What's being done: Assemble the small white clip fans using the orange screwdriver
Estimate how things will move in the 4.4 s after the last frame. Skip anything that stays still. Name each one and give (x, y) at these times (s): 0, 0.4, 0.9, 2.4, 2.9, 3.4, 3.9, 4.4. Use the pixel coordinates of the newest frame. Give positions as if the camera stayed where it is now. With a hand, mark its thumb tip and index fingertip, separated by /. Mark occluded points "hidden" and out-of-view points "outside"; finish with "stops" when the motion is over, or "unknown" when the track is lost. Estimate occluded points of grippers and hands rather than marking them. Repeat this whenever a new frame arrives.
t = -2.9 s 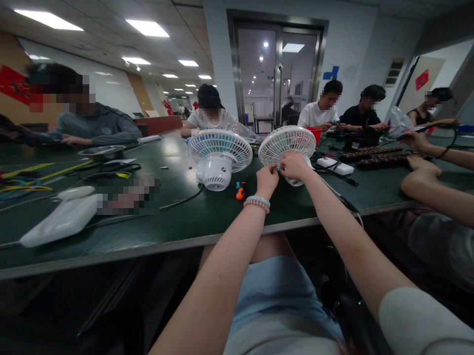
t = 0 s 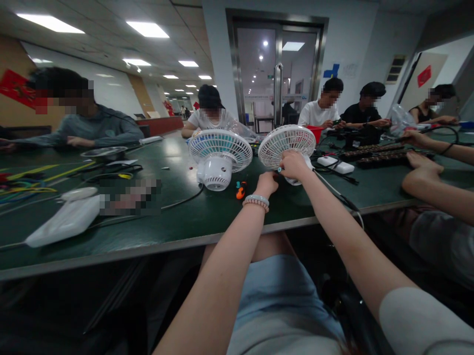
left hand: (274, 182)/(279, 175) (275, 183)/(279, 184) (274, 169)/(276, 167) (279, 169)/(280, 170) (279, 168)/(280, 170) (279, 168)/(280, 170) (281, 166)/(280, 169) (283, 169)/(282, 169)

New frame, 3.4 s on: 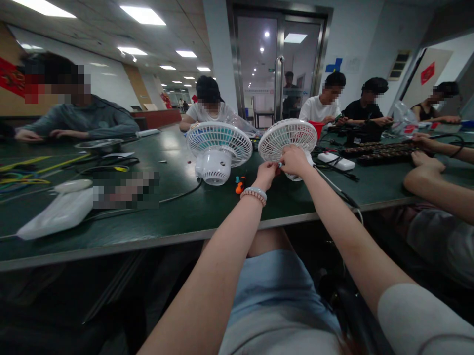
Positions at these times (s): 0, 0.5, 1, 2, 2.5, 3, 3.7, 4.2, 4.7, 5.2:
orange screwdriver: (240, 186) (240, 186) (240, 186) (242, 181) (243, 179) (250, 173) stops
left hand: (279, 163)/(279, 165) (281, 162)/(280, 165) (283, 164)/(282, 165) (254, 177)/(245, 170) (245, 184)/(237, 179) (248, 176)/(247, 173) stops

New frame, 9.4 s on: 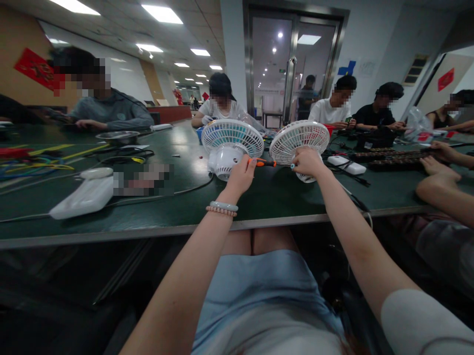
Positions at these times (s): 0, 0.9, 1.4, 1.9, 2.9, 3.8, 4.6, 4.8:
left hand: (255, 161)/(253, 168) (256, 159)/(249, 178) (254, 161)/(252, 173) (249, 165)/(252, 167) (250, 165)/(255, 158) (255, 161)/(254, 161) (258, 164)/(256, 157) (256, 165)/(255, 155)

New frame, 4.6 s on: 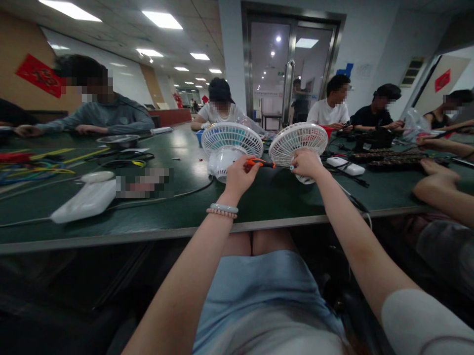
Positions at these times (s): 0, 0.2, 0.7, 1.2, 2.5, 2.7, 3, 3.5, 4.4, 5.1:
left hand: (257, 166)/(255, 159) (256, 168)/(254, 157) (258, 164)/(253, 166) (258, 165)/(258, 163) (256, 163)/(253, 166) (256, 164)/(254, 165) (256, 164)/(255, 165) stops

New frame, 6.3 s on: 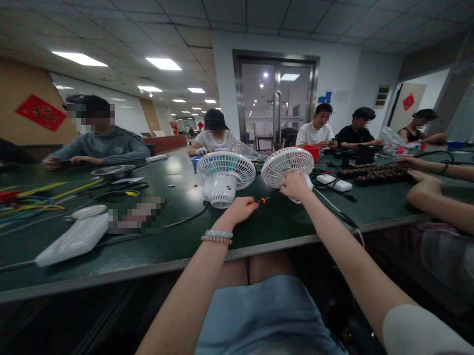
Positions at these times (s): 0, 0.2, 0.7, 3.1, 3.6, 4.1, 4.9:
left hand: (258, 204)/(256, 208) (254, 201)/(253, 203) (257, 206)/(261, 202) (280, 190)/(284, 186) (279, 188)/(284, 186) (281, 188)/(284, 185) (295, 189)/(281, 181)

